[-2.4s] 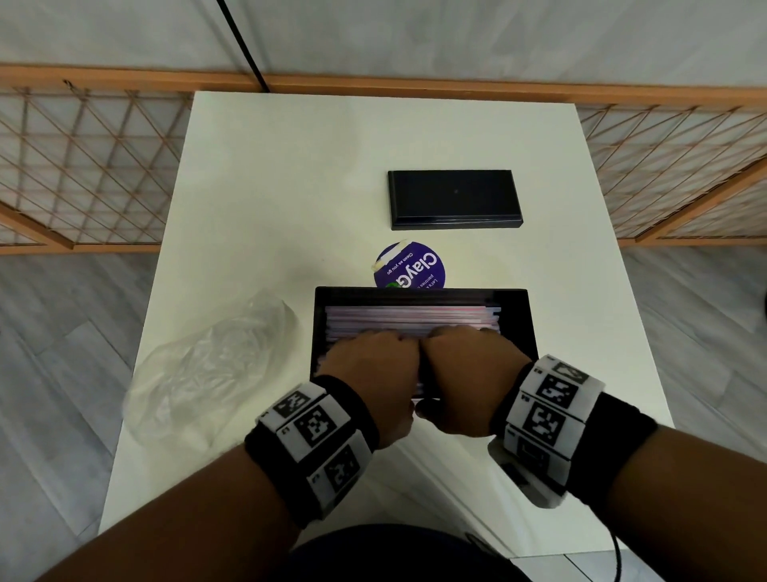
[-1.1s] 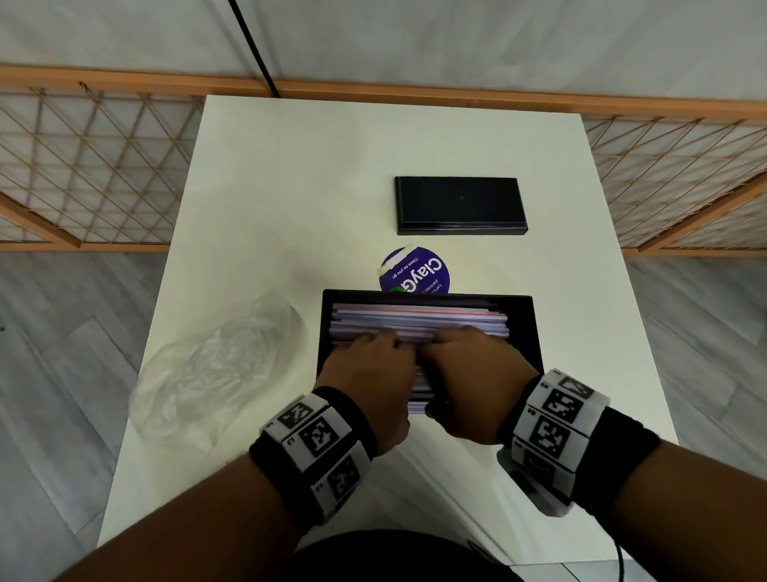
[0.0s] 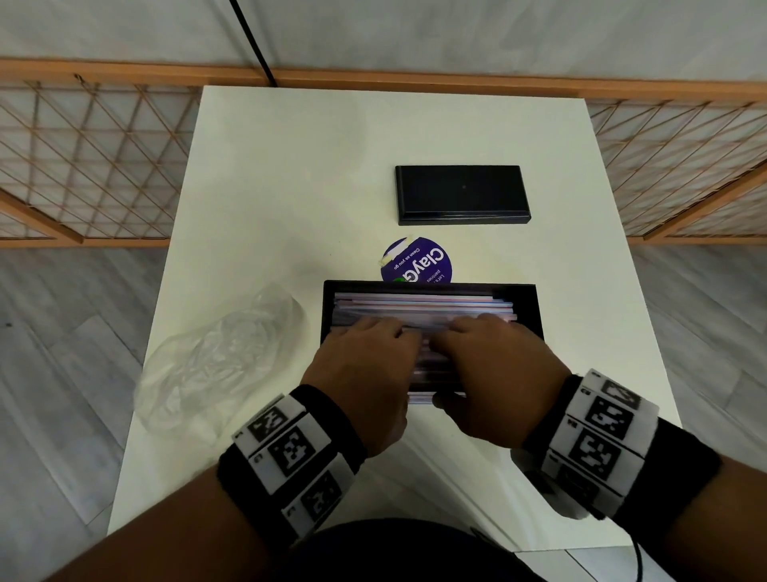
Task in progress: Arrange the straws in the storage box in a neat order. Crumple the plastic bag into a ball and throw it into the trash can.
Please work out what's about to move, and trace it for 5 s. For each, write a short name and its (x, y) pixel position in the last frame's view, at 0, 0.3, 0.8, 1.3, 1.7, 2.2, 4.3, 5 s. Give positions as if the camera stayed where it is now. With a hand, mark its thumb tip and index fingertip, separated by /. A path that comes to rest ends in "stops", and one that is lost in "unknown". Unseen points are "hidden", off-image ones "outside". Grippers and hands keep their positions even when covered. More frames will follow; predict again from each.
left hand: (413, 394)/(416, 349) (403, 392)/(402, 357) (400, 395)/(405, 364) (407, 392)/(406, 357) (404, 385)/(403, 369) (397, 389)/(398, 383) (346, 387)/(351, 390) (348, 394)/(345, 393)
right hand: (434, 396)/(431, 364) (442, 397)/(447, 372) (436, 400)/(439, 372) (449, 401)/(452, 370) (452, 398)/(449, 377) (460, 399)/(450, 395) (474, 421)/(468, 405) (472, 411)/(477, 396)

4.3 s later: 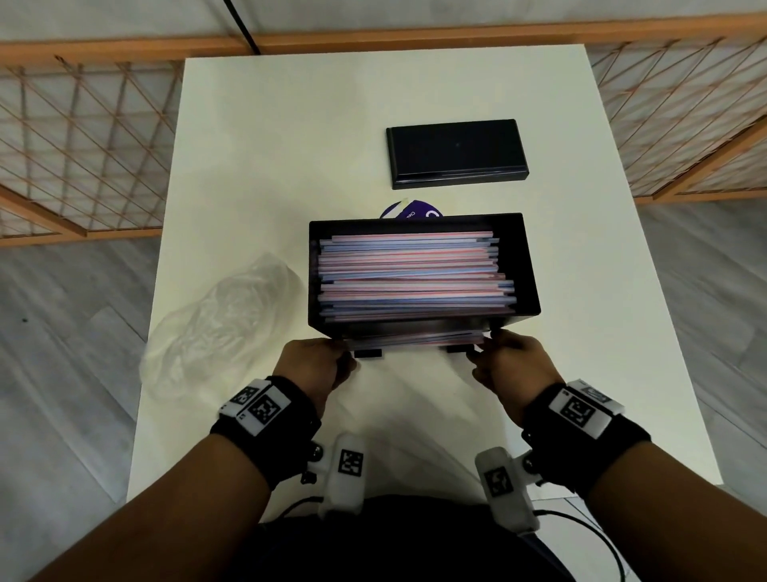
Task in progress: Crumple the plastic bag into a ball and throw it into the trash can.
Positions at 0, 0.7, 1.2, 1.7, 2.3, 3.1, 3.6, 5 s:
black storage box: (421, 276) (421, 276) (421, 276) (421, 276) (421, 276) (421, 276) (420, 273) (414, 257)
pile of pink and blue straws: (413, 275) (413, 275) (413, 275) (413, 275) (413, 275) (413, 275) (404, 272) (410, 245)
small handful of straws: (416, 341) (419, 350) (422, 374) (498, 369) (428, 361) (429, 282) hidden hidden
left hand: (346, 350)/(350, 352) (347, 355)/(344, 354) (357, 369)/(363, 369) (345, 346)/(352, 350) (348, 361)/(345, 361) (308, 195)/(352, 245) (323, 251)/(309, 224) (272, 211)/(339, 229)
right hand: (474, 375)/(468, 361) (471, 366)/(477, 352) (413, 399)/(421, 372) (491, 383)/(509, 387) (425, 399)/(439, 367) (369, 285)/(399, 284) (442, 282)/(462, 252) (534, 210)/(541, 255)

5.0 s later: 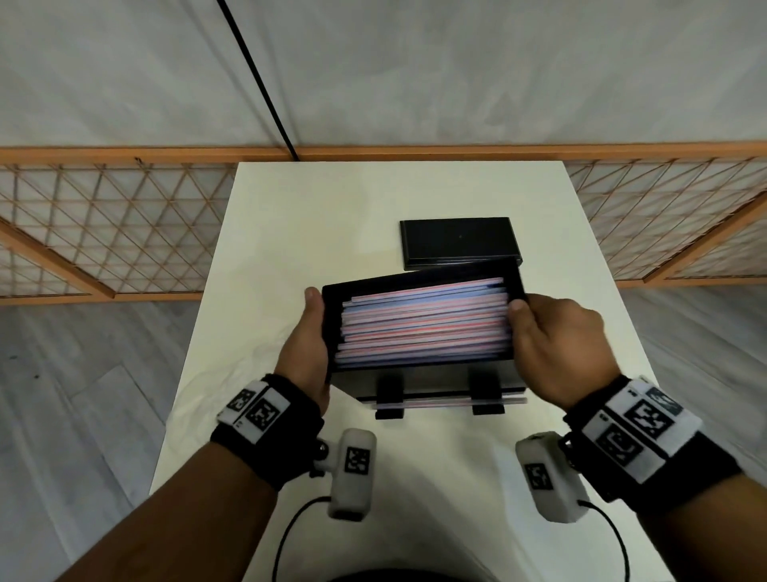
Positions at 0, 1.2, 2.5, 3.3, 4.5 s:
black storage box: (425, 332) (427, 348) stops
pile of pink and blue straws: (423, 323) (405, 341) stops
clear plastic bag: (228, 390) (228, 390) (228, 390) (228, 390) (241, 365)
left hand: (311, 291)/(362, 306) (352, 414)/(348, 413) (365, 348)/(364, 350) (394, 332)/(385, 321) (267, 348)/(238, 320)
right hand: (523, 300)/(531, 336) (511, 335)/(508, 363) (433, 324)/(435, 335) (418, 312)/(409, 312) (424, 307)/(421, 318)

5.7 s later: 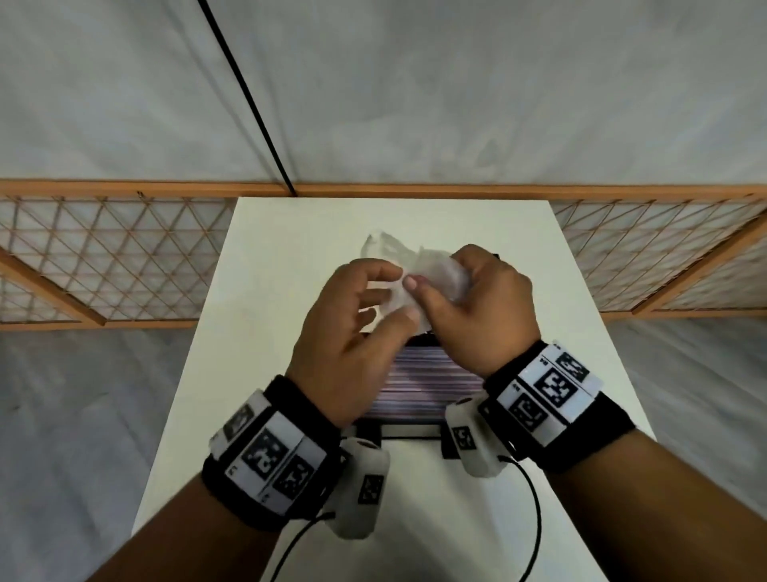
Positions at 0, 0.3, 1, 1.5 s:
clear plastic bag: (413, 274) (405, 296) (204, 370) (282, 465)
left hand: (411, 317)/(410, 290) (441, 349)/(438, 273) (289, 404)/(261, 309) (340, 479)/(322, 384)
right hand: (410, 281)/(439, 288) (403, 275)/(432, 333) (252, 341)/(259, 373) (294, 449)/(294, 482)

